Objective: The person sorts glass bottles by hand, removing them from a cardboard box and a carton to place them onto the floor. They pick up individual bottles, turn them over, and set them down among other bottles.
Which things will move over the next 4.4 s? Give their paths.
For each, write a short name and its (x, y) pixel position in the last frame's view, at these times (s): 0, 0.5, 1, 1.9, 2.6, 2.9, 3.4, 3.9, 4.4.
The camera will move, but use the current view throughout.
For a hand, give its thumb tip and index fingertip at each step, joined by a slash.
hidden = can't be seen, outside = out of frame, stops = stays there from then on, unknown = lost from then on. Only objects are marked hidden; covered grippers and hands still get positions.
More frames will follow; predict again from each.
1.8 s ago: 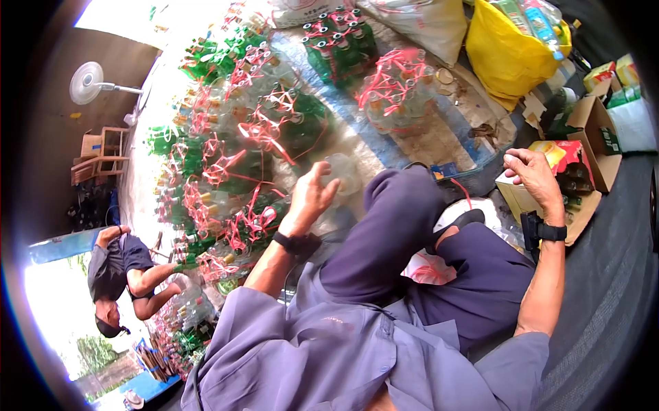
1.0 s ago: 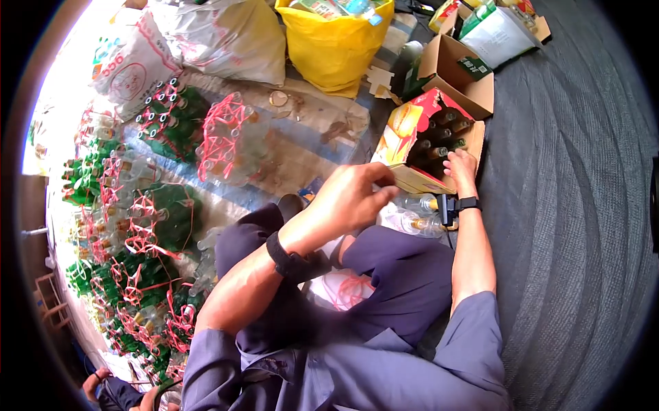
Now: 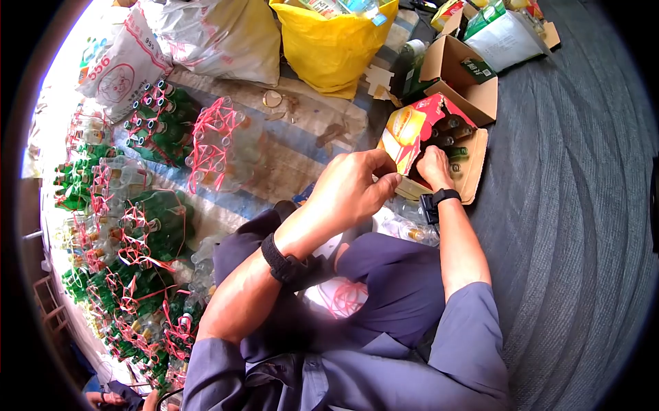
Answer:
clear glass bottle: (425, 171) (439, 154) (473, 165) (394, 201) (430, 187) (420, 194) (382, 222) (304, 257) (229, 271)
left hand: (397, 175)/(388, 174) (408, 177)/(400, 176) (422, 198)/(412, 176) (410, 207)/(379, 207) (345, 134)/(349, 148) (339, 132)/(344, 144) (329, 143)/(318, 134) (276, 146)/(267, 133) (203, 267)/(167, 226)
right hand: (426, 155)/(425, 156) (455, 142)/(461, 149) (508, 151)/(514, 153) (399, 170)/(398, 180) (419, 140)/(382, 170) (403, 152)/(378, 172) (377, 166)/(353, 182) (298, 245)/(285, 186) (237, 252)/(224, 202)

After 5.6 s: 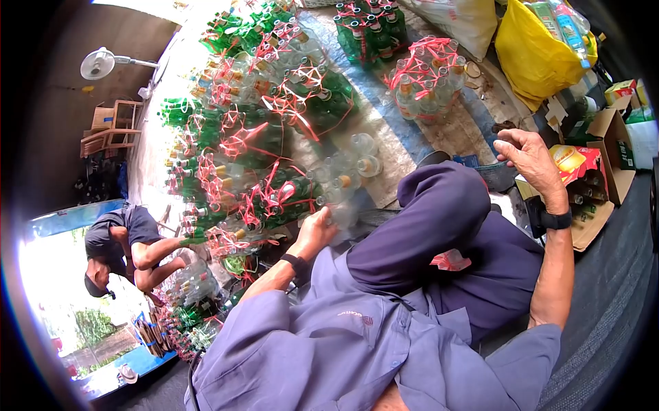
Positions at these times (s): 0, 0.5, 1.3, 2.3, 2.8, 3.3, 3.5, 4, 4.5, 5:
clear glass bottle with yellow label: hidden hidden hidden hidden hidden hidden (571, 200) (568, 198) (573, 198) (613, 202)
left hand: (336, 225)/(329, 214) (331, 222)/(325, 214) (334, 221)/(327, 213) (322, 219)/(314, 208) (431, 177)/(434, 166) (583, 203)/(581, 198) (573, 200)/(571, 192) (578, 202)/(575, 195) (579, 197)/(574, 191) (577, 193)/(574, 186)
right hand: (498, 139)/(500, 139) (495, 151)/(496, 146) (499, 150)/(501, 154) (506, 153)/(509, 163) (518, 157)/(521, 161) (584, 187)/(584, 187) (576, 201)/(582, 198) (574, 196)/(574, 199) (584, 195)/(583, 203) (629, 204)/(629, 213)

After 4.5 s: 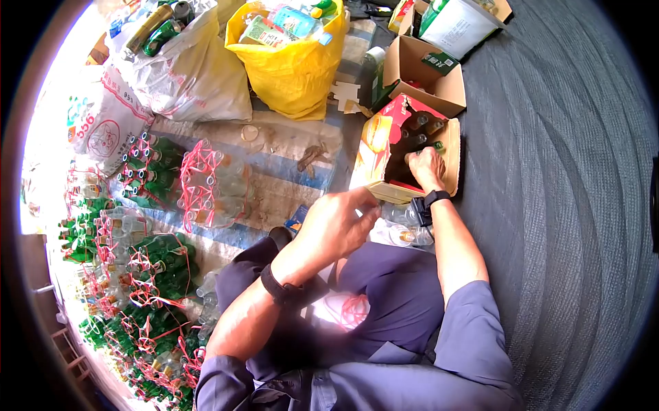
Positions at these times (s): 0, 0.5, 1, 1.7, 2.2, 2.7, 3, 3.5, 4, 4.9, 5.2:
clear glass bottle with yellow label: (406, 164) (435, 149) (410, 179) (366, 209) (399, 182) (376, 207) (341, 236) (265, 247) (202, 304) (238, 336) (239, 333)
left hand: (375, 211)/(369, 205) (376, 200)/(370, 193) (385, 208)/(372, 162) (371, 205)/(355, 217) (301, 154)/(310, 165) (304, 154)/(310, 159) (285, 150)/(278, 139) (217, 201)/(200, 167) (203, 300)/(180, 292) (245, 340)/(233, 338) (245, 339)/(233, 337)
right hand: (414, 152)/(420, 157) (459, 131)/(467, 135) (458, 152)/(459, 149) (368, 181)/(361, 185) (386, 145)/(362, 176) (362, 156)/(344, 173) (329, 210)/(320, 207) (266, 253)/(256, 196) (233, 282)/(210, 247) (268, 236)/(270, 218) (274, 233)/(278, 214)

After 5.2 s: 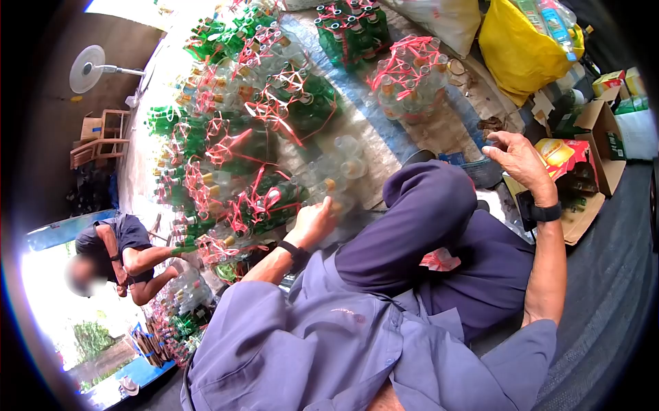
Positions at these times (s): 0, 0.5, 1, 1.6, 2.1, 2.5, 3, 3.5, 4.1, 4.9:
clear glass bottle: hidden hidden hidden hidden (556, 205) (567, 201) (606, 186) (578, 178) (538, 169) (559, 166)
left hand: (336, 214)/(328, 203) (332, 214)/(322, 204) (487, 196)/(490, 178) (534, 216)/(531, 205) (545, 219)/(543, 207) (543, 221)/(539, 209) (551, 206)/(557, 185) (546, 194)/(551, 145) (550, 167)/(526, 161) (549, 111)/(542, 120)
right hand: (487, 144)/(492, 135) (528, 145)/(529, 139) (595, 194)/(591, 195) (571, 209)/(580, 206) (565, 204)/(565, 206) (581, 198)/(580, 208) (629, 191)/(630, 199) (620, 170)/(616, 172) (558, 148)/(543, 149) (570, 144)/(543, 143)

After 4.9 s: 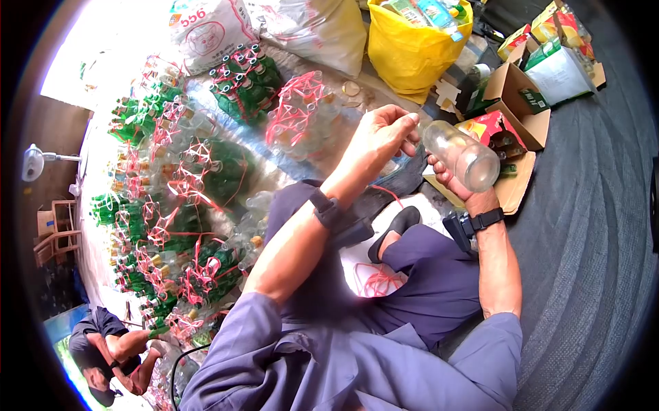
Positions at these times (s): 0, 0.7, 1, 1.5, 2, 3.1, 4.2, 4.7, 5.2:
clear glass bottle: (459, 154) (373, 133) (319, 157) (272, 223) (280, 242) stops
left hand: (417, 112)/(418, 121) (375, 34)/(359, 36) (320, 108)/(301, 78) (278, 222)/(268, 208) (279, 248)/(270, 240) (245, 247)/(238, 247) (252, 267)/(233, 248) stops
right hand: (465, 128)/(435, 139) (378, 155)/(381, 96) (328, 171)/(327, 113) (338, 166)/(338, 139) (356, 164)/(360, 150) (381, 162)/(385, 156) (387, 159)/(390, 156) stops

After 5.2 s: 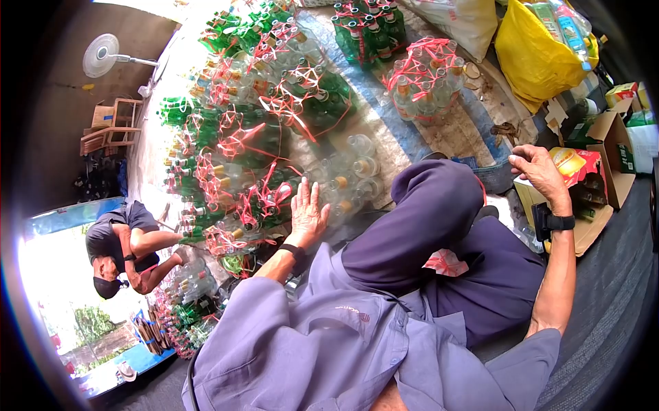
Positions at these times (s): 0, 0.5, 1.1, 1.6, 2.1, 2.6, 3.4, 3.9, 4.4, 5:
clear glass bottle: hidden hidden hidden hidden hidden (568, 193) (593, 190) (600, 198) (551, 183) (540, 206)
left hand: (328, 204)/(315, 180) (343, 196)/(334, 169) (339, 195)/(328, 169) (485, 142)/(481, 87) (539, 211)/(543, 200) (553, 206)/(550, 199) (555, 225)/(551, 218) (552, 208)/(567, 166) (538, 212)/(522, 188) (544, 180)/(537, 183)
right hand: (512, 155)/(511, 153) (510, 157)/(510, 153) (510, 162)/(513, 160) (574, 146)/(568, 151) (582, 190)/(588, 185) (571, 194)/(571, 192) (604, 185)/(610, 191) (637, 203)/(636, 205) (572, 156)/(566, 163) (540, 160)/(534, 168)

